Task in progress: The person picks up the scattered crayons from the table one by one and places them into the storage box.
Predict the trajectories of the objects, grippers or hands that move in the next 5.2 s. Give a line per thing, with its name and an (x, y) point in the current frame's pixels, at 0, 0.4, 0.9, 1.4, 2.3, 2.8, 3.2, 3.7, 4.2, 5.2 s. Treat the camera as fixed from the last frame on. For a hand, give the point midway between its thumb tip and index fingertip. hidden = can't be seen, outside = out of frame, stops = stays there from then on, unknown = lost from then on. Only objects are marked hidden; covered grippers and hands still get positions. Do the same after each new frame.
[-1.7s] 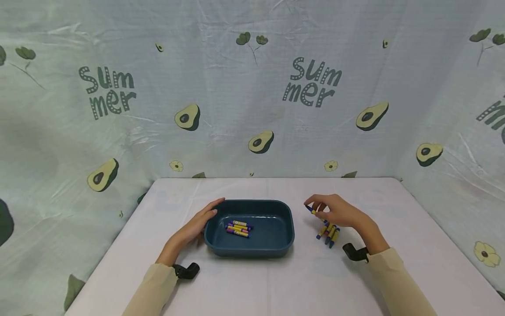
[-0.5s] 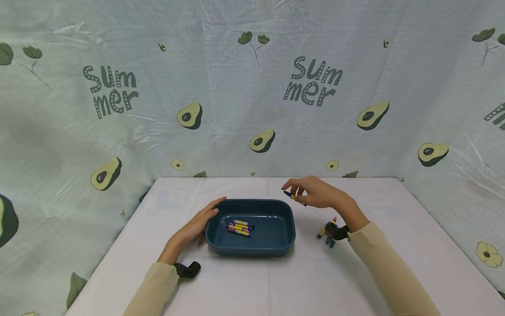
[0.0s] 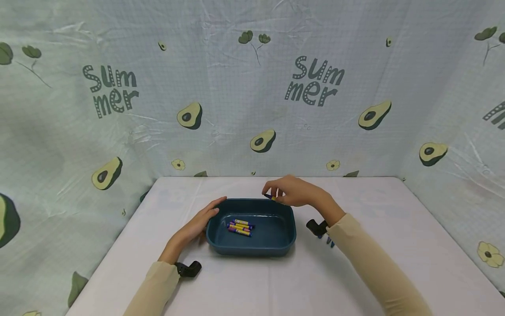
dark blue crayon with yellow wrapper: (273, 198) (260, 206) (251, 212) (248, 220) (242, 225) stops
right hand: (265, 198) (251, 204) (241, 210) (235, 217) (231, 222) (231, 223) (233, 220) (245, 215) (278, 209) (315, 224)

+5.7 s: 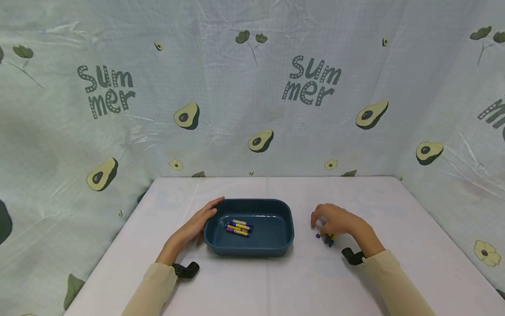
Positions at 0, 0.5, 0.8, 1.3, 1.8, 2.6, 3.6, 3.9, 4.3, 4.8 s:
violet-blue crayon with yellow wrapper: (322, 231) (319, 227) (318, 227) (316, 224) (315, 223) (315, 223) stops
right hand: (313, 231) (311, 228) (312, 230) (312, 228) (309, 226) (305, 226) (305, 226) stops

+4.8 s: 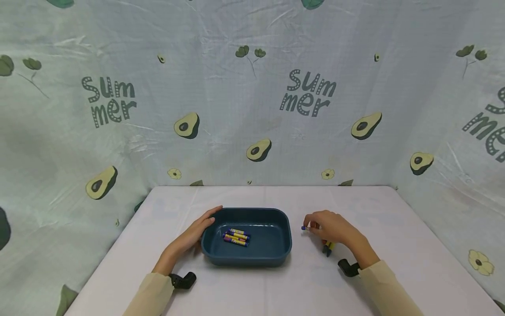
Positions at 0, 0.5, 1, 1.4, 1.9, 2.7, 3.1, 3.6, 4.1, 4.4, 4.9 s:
violet-blue crayon with yellow wrapper: (312, 227) (312, 224) (312, 221) (305, 214) (277, 211) (250, 221) (242, 228) (239, 234) (237, 235) stops
right hand: (304, 230) (305, 227) (305, 223) (297, 216) (271, 213) (243, 222) (236, 228) (233, 235) stops

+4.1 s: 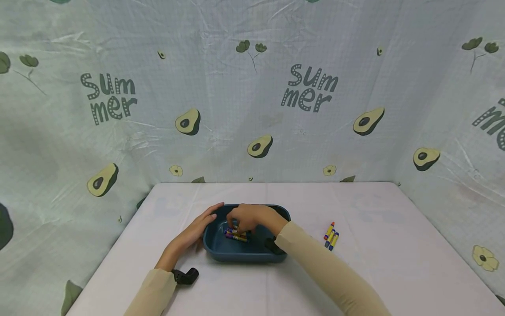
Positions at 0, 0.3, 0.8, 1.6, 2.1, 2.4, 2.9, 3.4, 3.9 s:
right hand: (229, 232) (228, 231) (230, 231) (246, 223) (262, 220) (276, 218) (307, 222) (321, 231) (322, 232)

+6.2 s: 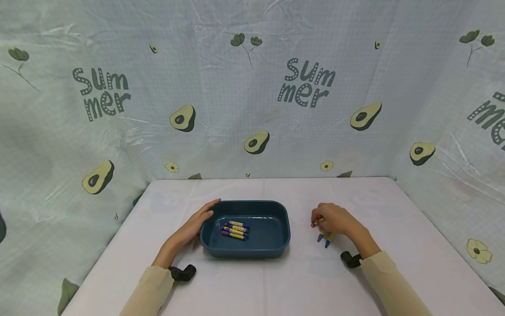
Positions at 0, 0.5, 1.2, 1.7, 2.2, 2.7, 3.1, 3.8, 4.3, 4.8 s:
red crayon with yellow wrapper: (320, 220) (323, 211) (323, 209) (323, 211) (320, 214) (313, 212) (305, 206) (281, 203) (259, 212) (242, 219)
right hand: (312, 225) (316, 214) (316, 210) (315, 211) (312, 211) (304, 210) (296, 206) (271, 203) (247, 211) (233, 219)

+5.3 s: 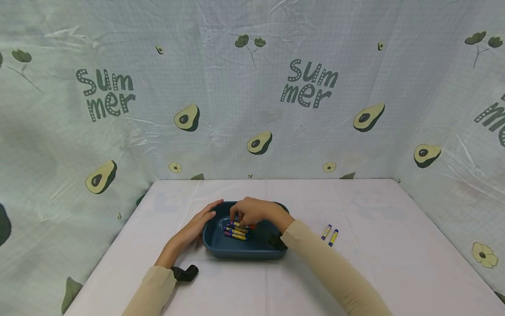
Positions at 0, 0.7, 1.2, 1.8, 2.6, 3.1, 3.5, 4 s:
right hand: (231, 224) (230, 224) (230, 224) (235, 221) (256, 212) (278, 211) (299, 215) (313, 223)

